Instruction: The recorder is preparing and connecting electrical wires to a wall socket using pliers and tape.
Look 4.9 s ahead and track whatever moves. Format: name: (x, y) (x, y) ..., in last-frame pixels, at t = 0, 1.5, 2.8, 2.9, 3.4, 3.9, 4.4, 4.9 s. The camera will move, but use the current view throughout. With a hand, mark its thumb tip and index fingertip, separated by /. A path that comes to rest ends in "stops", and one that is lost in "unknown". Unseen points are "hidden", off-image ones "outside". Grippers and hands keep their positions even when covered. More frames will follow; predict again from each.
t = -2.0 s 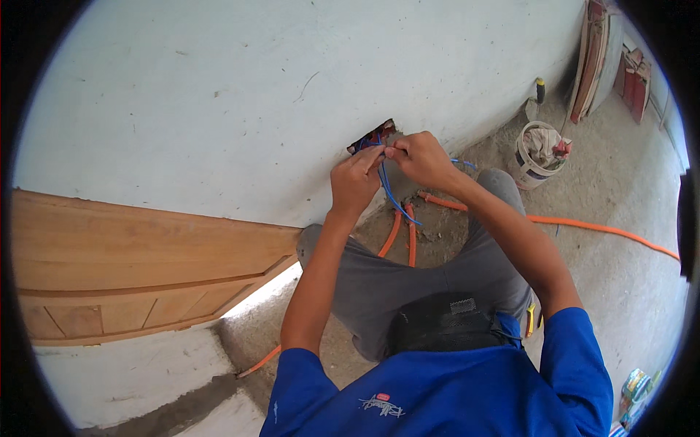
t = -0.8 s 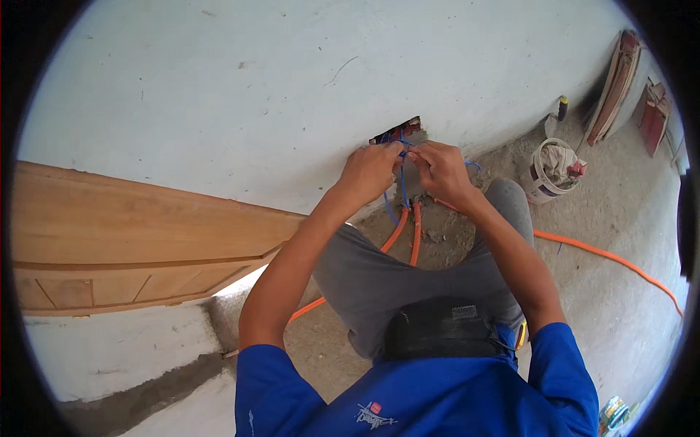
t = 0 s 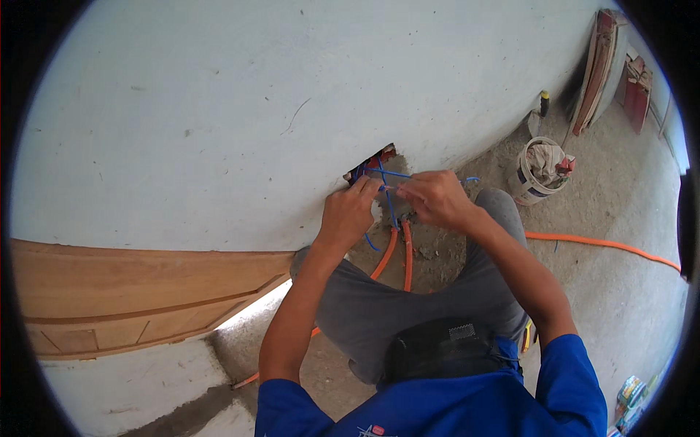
right hand: (405, 198)/(403, 190) (402, 183)/(394, 181) (399, 187)/(407, 189) (406, 222)/(414, 218) (390, 177)/(405, 177) (378, 167)/(382, 179) (400, 215)/(400, 194) (383, 191)/(381, 175)

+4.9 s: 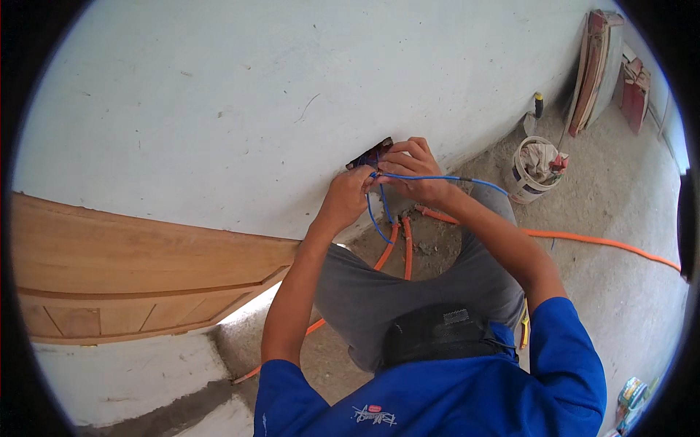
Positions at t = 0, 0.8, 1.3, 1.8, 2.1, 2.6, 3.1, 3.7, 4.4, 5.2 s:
blue electrical wires: (377, 175) (384, 172) (382, 168) (385, 176) (382, 175) (363, 179) (356, 188) (379, 193) (389, 181) (389, 169)
red and black long-nose pliers: hidden hidden hidden hidden hidden (519, 288) (495, 288) (516, 276) (427, 175) (408, 186)
left hand: (364, 186)/(368, 180) (370, 183)/(375, 176) (369, 182)/(374, 175) (370, 185)/(376, 178) (367, 186)/(374, 178) (334, 184)/(349, 175) (338, 188)/(349, 182) (366, 194)/(369, 189) (379, 187)/(379, 182) (384, 183)/(384, 175)
right hand: (383, 182)/(381, 167) (412, 184)/(411, 176) (394, 177)/(391, 164) (393, 172)/(397, 178) (402, 179)/(405, 188) (545, 237)/(545, 237) (496, 298)/(505, 291) (509, 288)/(516, 277) (455, 195)/(433, 173) (443, 201)/(422, 180)

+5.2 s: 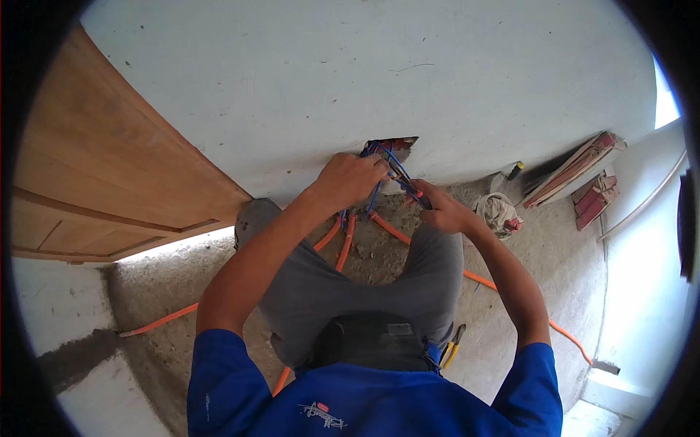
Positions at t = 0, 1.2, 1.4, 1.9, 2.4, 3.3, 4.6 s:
blue electrical wires: (388, 164) (379, 174) (374, 168) (361, 163) (376, 165) (329, 137) (380, 163)
red and black long-nose pliers: (411, 189) (504, 263) (463, 322) (423, 357) (423, 357) (423, 357) hidden
large yellow-handled combination pliers: (453, 357) (453, 357) (453, 357) (453, 357) (453, 357) (453, 357) (511, 273)
left hand: (378, 174)/(379, 168) (364, 177)/(371, 173) (352, 171)/(365, 166) (344, 163)/(355, 159) (354, 166)/(361, 164) (319, 139)/(318, 131) (359, 168)/(371, 158)
right hand: (424, 216)/(410, 188) (478, 270)/(491, 255) (447, 324)/(459, 322) (473, 260)/(476, 252) (389, 177)/(390, 187) (448, 339)/(447, 344) (501, 289)/(494, 274)

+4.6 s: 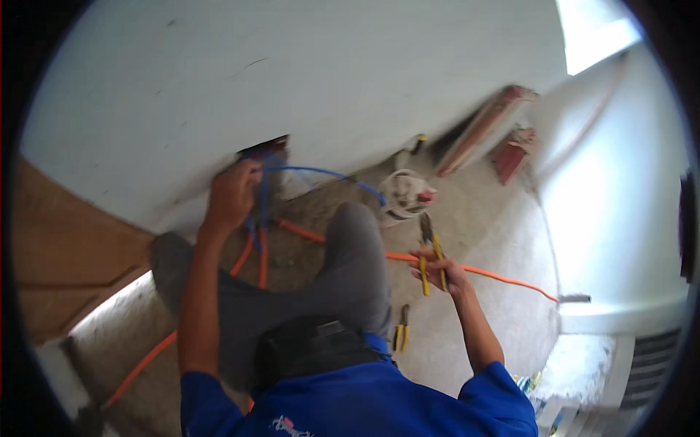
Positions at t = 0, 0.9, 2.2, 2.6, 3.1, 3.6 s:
blue electrical wires: (266, 170) (276, 161) (275, 160) (281, 169) (272, 168) (274, 163)
large yellow-handled combination pliers: (431, 247) (218, 173) (211, 269) (285, 246) (348, 234) (320, 209)
left hand: (247, 180)/(255, 167) (265, 172)/(268, 169) (275, 182)/(270, 177) (263, 179)/(268, 175) (253, 180)/(261, 173) (254, 178)/(261, 171)
right hand: (429, 264)/(418, 251) (385, 83)/(328, 88) (353, 242)/(333, 242) (376, 242)/(357, 225) (366, 249)/(371, 231) (383, 196)/(372, 180)

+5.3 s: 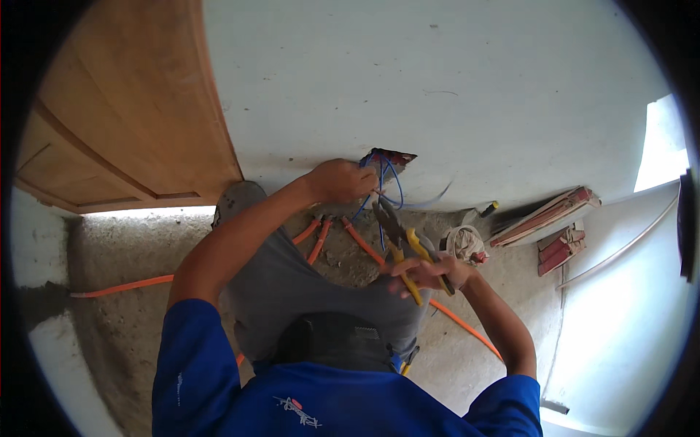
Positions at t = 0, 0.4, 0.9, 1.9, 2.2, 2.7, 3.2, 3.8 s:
large yellow-handled combination pliers: (402, 241) (429, 227) (431, 182) (435, 156) (431, 155) (435, 179) (415, 258) (456, 163)
right hand: (418, 266)/(404, 274) (424, 255)/(421, 245) (440, 201)/(438, 188) (477, 141)/(456, 121) (470, 141)/(450, 120) (470, 195)/(471, 189) (433, 280)/(415, 277) (491, 160)/(474, 142)

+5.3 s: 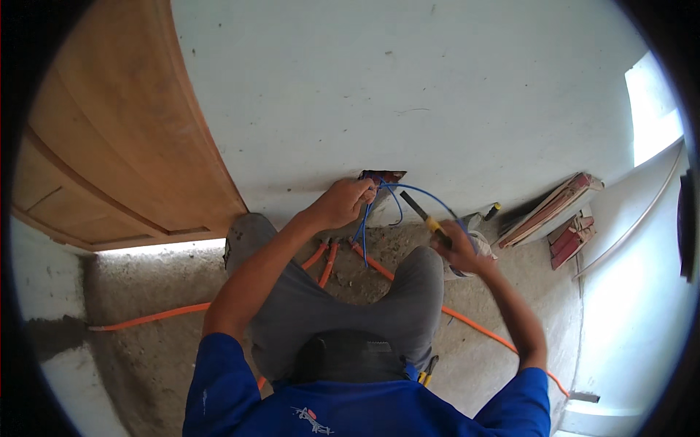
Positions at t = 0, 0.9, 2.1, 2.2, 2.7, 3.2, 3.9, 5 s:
blue electrical wires: (378, 186) (375, 184) (371, 197) (374, 202) (375, 196) (374, 197) (377, 202) (377, 195)
large yellow-handled combination pliers: (430, 222) (432, 212) (420, 208) (426, 236) (421, 193) (420, 196) (425, 229) (421, 191)
left hand: (360, 196)/(367, 194) (357, 194)/(360, 193) (356, 204)/(363, 199) (354, 205)/(362, 201) (355, 201)/(362, 197) (362, 204)/(364, 199) (370, 209)/(366, 205) (375, 203)/(366, 202)
right hand: (435, 244)/(434, 236) (434, 225)/(437, 212) (450, 217)/(451, 206) (454, 234)/(450, 222) (451, 194)/(450, 182) (453, 202)/(448, 190) (440, 257)/(433, 247) (453, 191)/(449, 178)

